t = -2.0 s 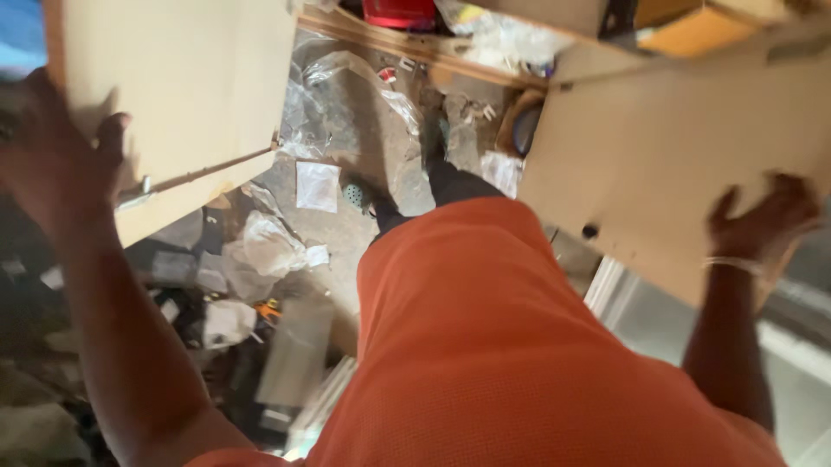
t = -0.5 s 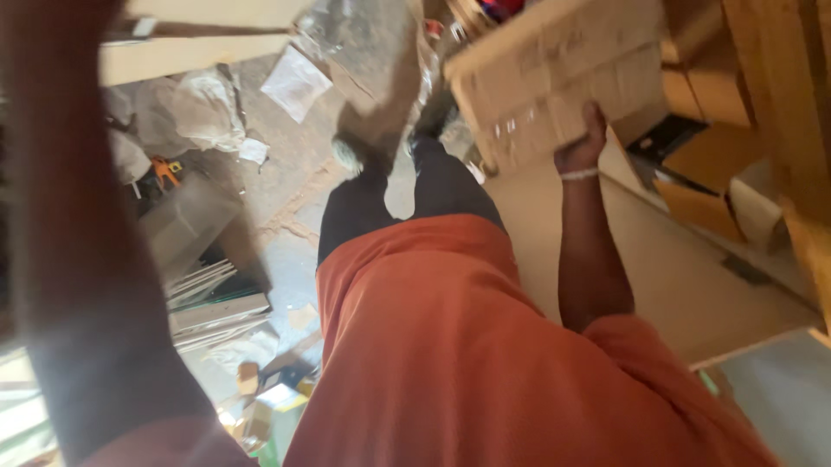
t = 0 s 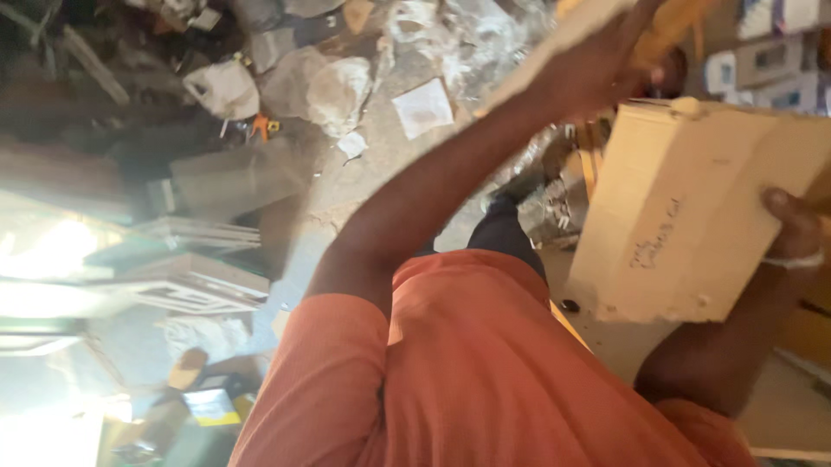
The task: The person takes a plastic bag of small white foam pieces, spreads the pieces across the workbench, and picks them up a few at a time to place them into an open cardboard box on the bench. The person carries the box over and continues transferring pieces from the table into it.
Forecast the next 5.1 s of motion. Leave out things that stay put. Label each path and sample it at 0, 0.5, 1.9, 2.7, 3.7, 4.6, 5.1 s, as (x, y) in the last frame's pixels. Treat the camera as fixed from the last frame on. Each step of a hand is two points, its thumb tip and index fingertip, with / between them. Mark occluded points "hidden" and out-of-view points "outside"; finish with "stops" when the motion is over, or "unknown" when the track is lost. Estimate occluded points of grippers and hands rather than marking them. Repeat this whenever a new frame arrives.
brown cardboard box: (688, 208) (470, 152) outside outside outside outside outside
wooden cabinet door with metal latch: (610, 32) (611, 55) hidden hidden hidden hidden hidden
left hand: (640, 78)/outside (221, 207)/(213, 213) outside outside outside outside outside
right hand: (785, 197)/(777, 165) (534, 111)/(512, 70) outside outside outside outside outside

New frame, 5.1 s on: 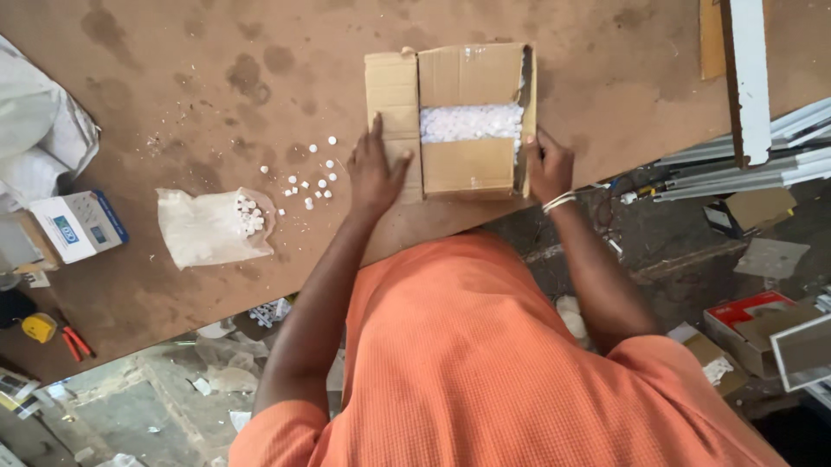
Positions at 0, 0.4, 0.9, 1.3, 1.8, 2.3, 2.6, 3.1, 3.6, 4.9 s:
brown cardboard box: (467, 125) (454, 103) (444, 88) (447, 92) (453, 81) (455, 94) (447, 96) stops
clear plastic bag of white pieces: (216, 227) (216, 227) (216, 227) (216, 227) (216, 227) (216, 227) (216, 227) (216, 227) (243, 215) (177, 235)
left hand: (411, 153)/(375, 114) (418, 128)/(394, 99) (388, 188)/(376, 173) (386, 261)/(385, 251) (336, 284)/(333, 277) (252, 296)/(244, 299) (205, 306)/(231, 302) (187, 282)/(182, 302) (190, 192)/(199, 197) (188, 237)/(156, 233)
right hand: (530, 136)/(528, 133) (512, 111)/(516, 116) (474, 137)/(472, 91) (478, 182)/(484, 138) (485, 165)/(491, 158) (469, 179)/(478, 150) (375, 239)/(371, 216) (341, 176)/(337, 146) (311, 233)/(305, 223) (332, 164)/(347, 122)

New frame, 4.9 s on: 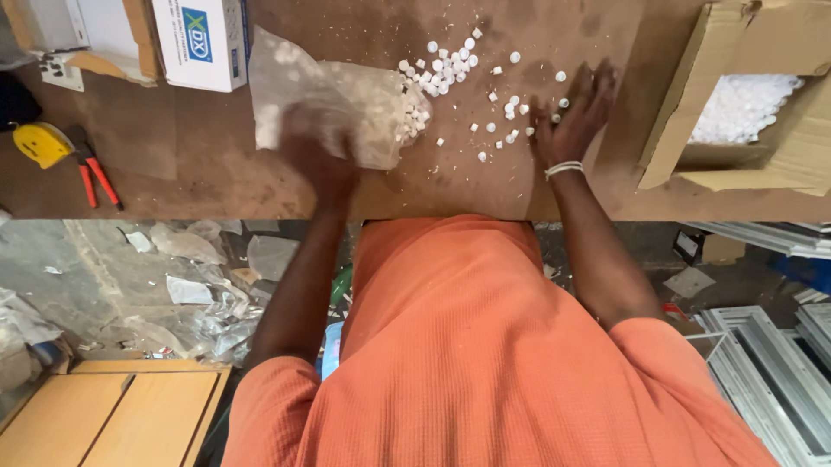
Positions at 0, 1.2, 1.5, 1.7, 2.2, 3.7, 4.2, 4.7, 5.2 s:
brown cardboard box: (743, 101) (743, 101) (743, 101) (743, 101) (743, 101) (743, 101) (775, 95) (743, 37) (738, 61)
pile of small white foam pieces: (474, 84) (477, 71) (492, 86) (497, 92) (464, 101) (489, 97) stops
left hand: (350, 114)/(315, 92) (373, 133)/(339, 115) (386, 138)/(347, 127) (386, 140)/(347, 127) (390, 141)/(349, 129) stops
right hand: (537, 94)/(590, 56) (468, 103)/(461, 71) (511, 113)/(531, 62) (530, 102)/(535, 67) (465, 117)/(478, 62) (755, 46)/(765, 43) (674, 53)/(724, 35) (623, 4)/outside (652, 113)/(674, 80)

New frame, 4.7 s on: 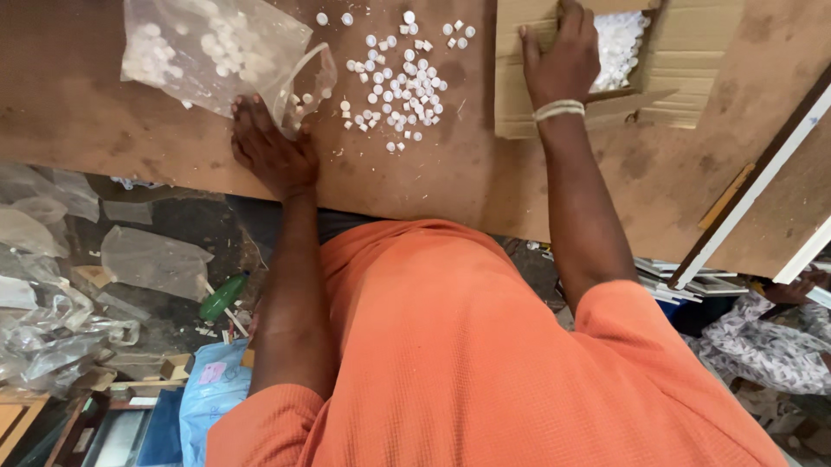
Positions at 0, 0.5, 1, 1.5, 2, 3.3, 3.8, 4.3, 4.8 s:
right hand: (525, 33)/(562, 5) (543, 138)/(561, 112) (571, 145)/(593, 109) (480, 51)/(483, 27) (447, 61)/(457, 45) (451, 51)/(458, 42) (596, 50)/(638, 39) (428, 39)/(445, 32) (480, 30)/(468, 38)

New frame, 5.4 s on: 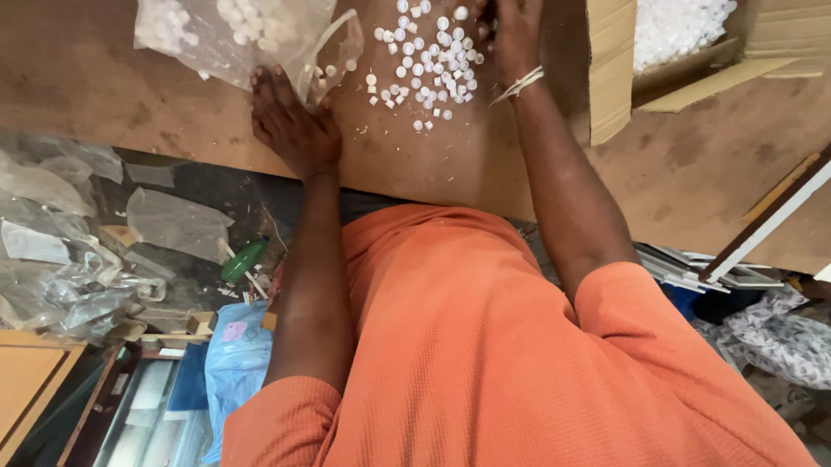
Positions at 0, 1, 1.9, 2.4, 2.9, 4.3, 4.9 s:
right hand: outside/(484, 10) (439, 6)/(449, 6) outside/(476, 9) (543, 6)/(524, 13) outside (508, 52)/(500, 39) (540, 50)/(530, 51)

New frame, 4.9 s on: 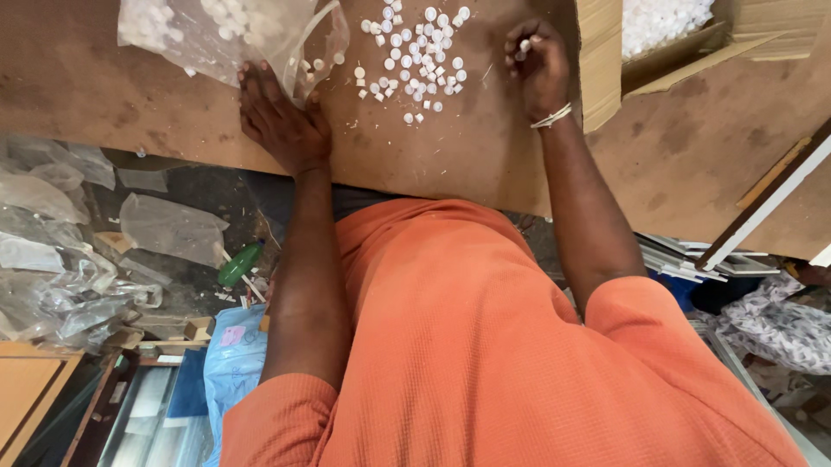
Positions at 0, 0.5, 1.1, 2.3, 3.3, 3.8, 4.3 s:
right hand: (529, 39)/(519, 41) (463, 79)/(468, 67) (478, 85)/(479, 72) (444, 110)/(452, 104) (479, 93)/(466, 99) unknown

